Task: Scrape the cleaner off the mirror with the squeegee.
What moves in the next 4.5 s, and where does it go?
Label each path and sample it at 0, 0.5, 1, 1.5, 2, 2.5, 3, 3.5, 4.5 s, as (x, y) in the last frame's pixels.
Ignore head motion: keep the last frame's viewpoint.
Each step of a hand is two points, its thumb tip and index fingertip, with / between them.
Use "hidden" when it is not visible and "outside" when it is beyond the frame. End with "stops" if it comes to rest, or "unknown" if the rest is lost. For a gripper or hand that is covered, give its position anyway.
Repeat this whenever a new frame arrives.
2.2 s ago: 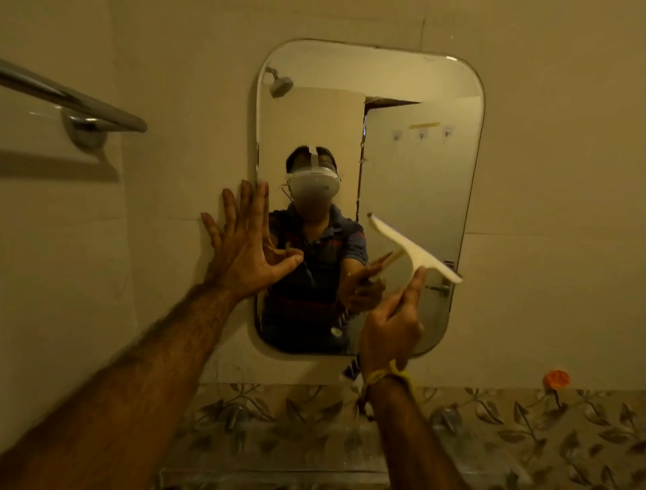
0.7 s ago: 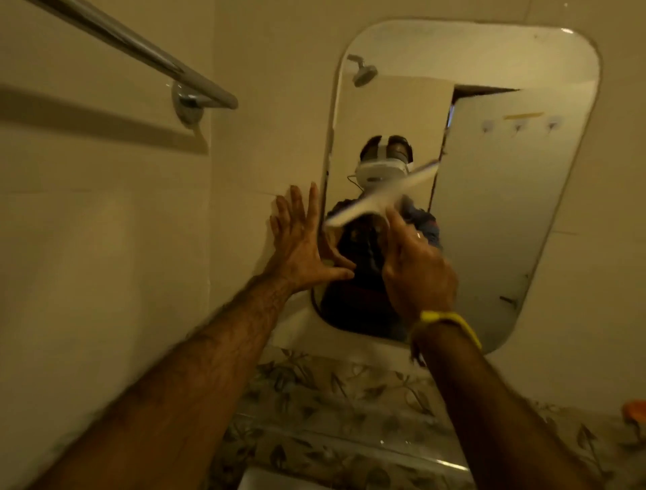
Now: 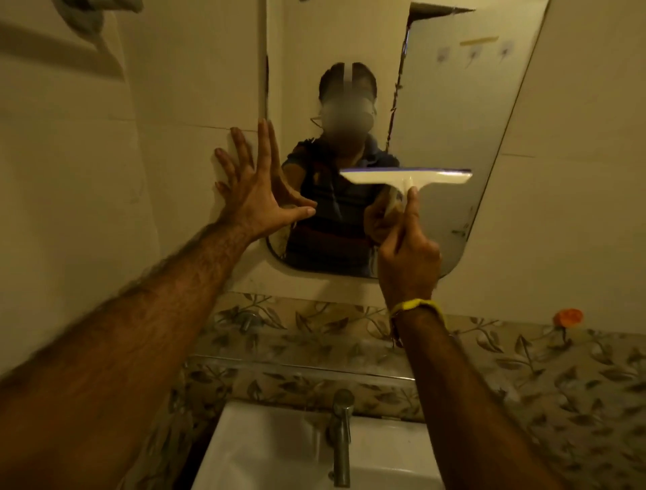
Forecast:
white squeegee with blue striped handle: (406, 186) (449, 181) (454, 170) (375, 178) (299, 197) (308, 208) (325, 185) (375, 173) (436, 231)
left hand: (317, 215)/(260, 125) (317, 212)/(260, 130) (320, 216)/(263, 136) (305, 218)/(251, 131) (263, 229)/(218, 134) (271, 241)/(231, 155) (273, 246)/(235, 157) (300, 248)/(249, 151) (315, 245)/(255, 159)
right hand: (401, 221)/(421, 185) (437, 209)/(466, 182) (437, 196)/(468, 177) (362, 210)/(391, 175) (308, 245)/(300, 196) (326, 251)/(311, 208) (329, 228)/(326, 188) (371, 209)/(389, 172) (423, 259)/(451, 236)

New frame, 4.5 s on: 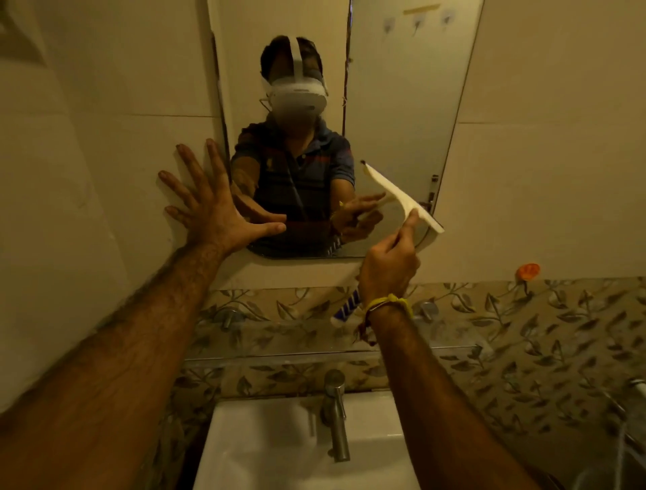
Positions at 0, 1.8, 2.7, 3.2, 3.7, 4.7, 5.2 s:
white squeegee with blue striped handle: (406, 205) (206, 206) (253, 108) (269, 202) (295, 246) (387, 319) outside
left hand: (290, 231)/(215, 147) (173, 198)/(161, 129) (175, 151)/(138, 96) (193, 192)/(154, 133) (223, 246)/(184, 185) (324, 348)/(317, 289) outside/(459, 468)
right hand: (397, 233)/(420, 208) (214, 221)/(217, 210) (251, 147)/(256, 101) (272, 252)/(267, 208) (296, 285)/(295, 239) (386, 331)/(394, 301) outside

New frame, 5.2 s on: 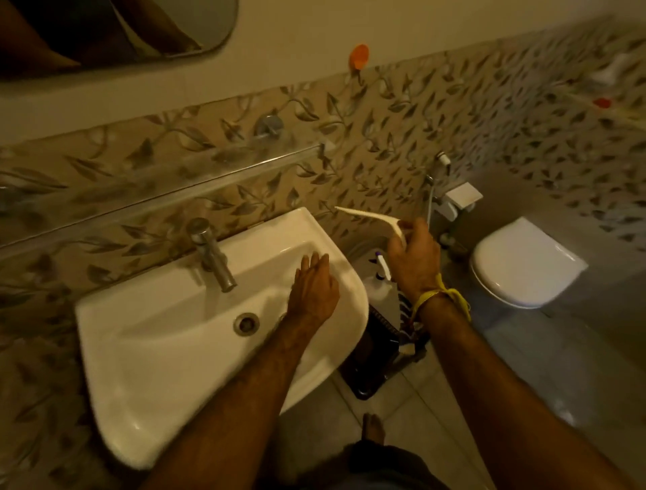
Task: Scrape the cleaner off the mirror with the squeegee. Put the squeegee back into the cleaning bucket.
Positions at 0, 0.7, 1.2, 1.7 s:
white squeegee with blue striped handle: (398, 230) (411, 247) (381, 253) (387, 258)
left hand: (330, 274)/(323, 251) (365, 283)/(340, 258) (359, 286)/(341, 260) (362, 282)/(345, 260)
right hand: (395, 235)/(399, 225) (412, 255)/(414, 249) (377, 257)/(381, 256) (404, 271)/(407, 271)

